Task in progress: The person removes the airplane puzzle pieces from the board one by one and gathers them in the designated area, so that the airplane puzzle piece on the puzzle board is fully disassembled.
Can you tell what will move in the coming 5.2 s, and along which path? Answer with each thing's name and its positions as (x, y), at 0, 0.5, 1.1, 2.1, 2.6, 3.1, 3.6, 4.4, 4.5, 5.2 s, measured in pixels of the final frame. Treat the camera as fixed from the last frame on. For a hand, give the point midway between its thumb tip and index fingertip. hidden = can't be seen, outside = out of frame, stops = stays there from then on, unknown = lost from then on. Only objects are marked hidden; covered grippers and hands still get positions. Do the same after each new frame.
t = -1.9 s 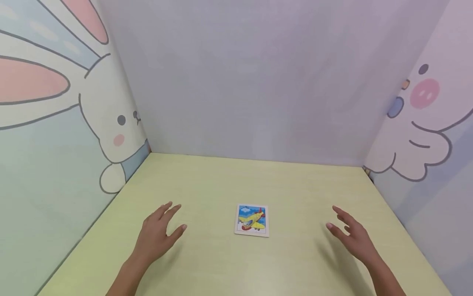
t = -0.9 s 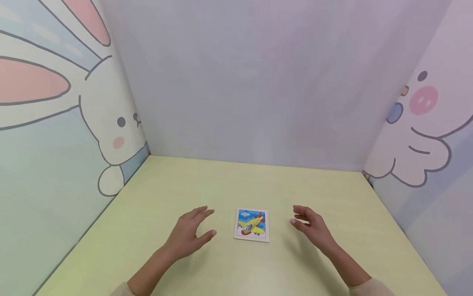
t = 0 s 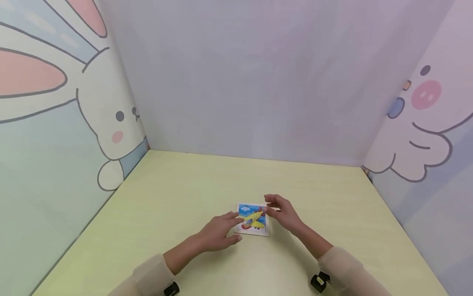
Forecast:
blue puzzle piece with white cloud: (244, 208) (244, 208) (244, 208) (244, 208) (244, 208) (244, 208) (243, 208) (244, 205) (244, 205) (255, 204)
right hand: (265, 205) (257, 203) (248, 209) (245, 211) (244, 211) (244, 211) (243, 210) (246, 206) (246, 206) (257, 205)

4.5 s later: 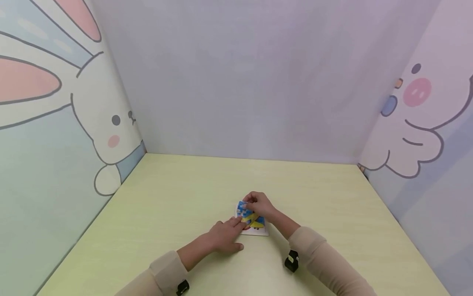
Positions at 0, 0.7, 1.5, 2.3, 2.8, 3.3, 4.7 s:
blue puzzle piece with white cloud: (242, 206) (253, 204) (269, 200) (277, 197) stops
right hand: (244, 207) (256, 205) (273, 199) (280, 195) (279, 194) (280, 196) (255, 209)

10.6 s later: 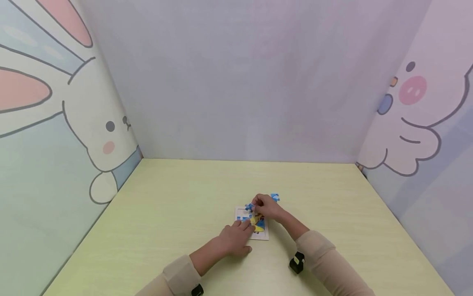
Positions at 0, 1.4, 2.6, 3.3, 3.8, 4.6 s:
blue sky puzzle piece: (249, 207) (272, 202) (290, 195) stops
left hand: (253, 242) (264, 244) stops
right hand: (254, 209) (278, 204) (295, 197) (297, 196) (297, 197) (280, 204)

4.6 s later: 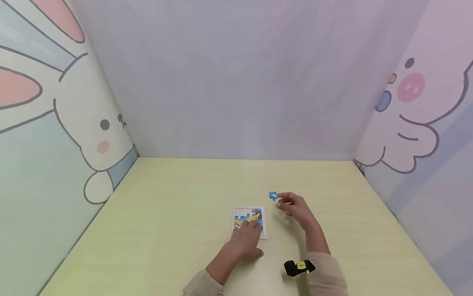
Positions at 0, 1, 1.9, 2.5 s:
right hand: (278, 202) (260, 213) (260, 215) unknown

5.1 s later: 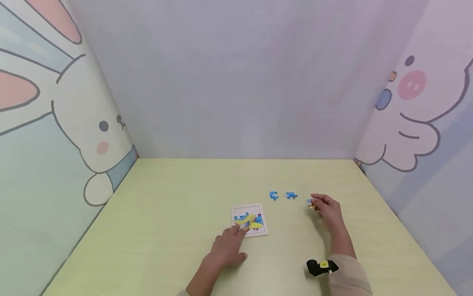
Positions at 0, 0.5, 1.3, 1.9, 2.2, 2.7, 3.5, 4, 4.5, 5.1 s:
right hand: (314, 199) (319, 194) (316, 195) (316, 195) (316, 196) (305, 197) (282, 206) (260, 211) (246, 218) (243, 222)

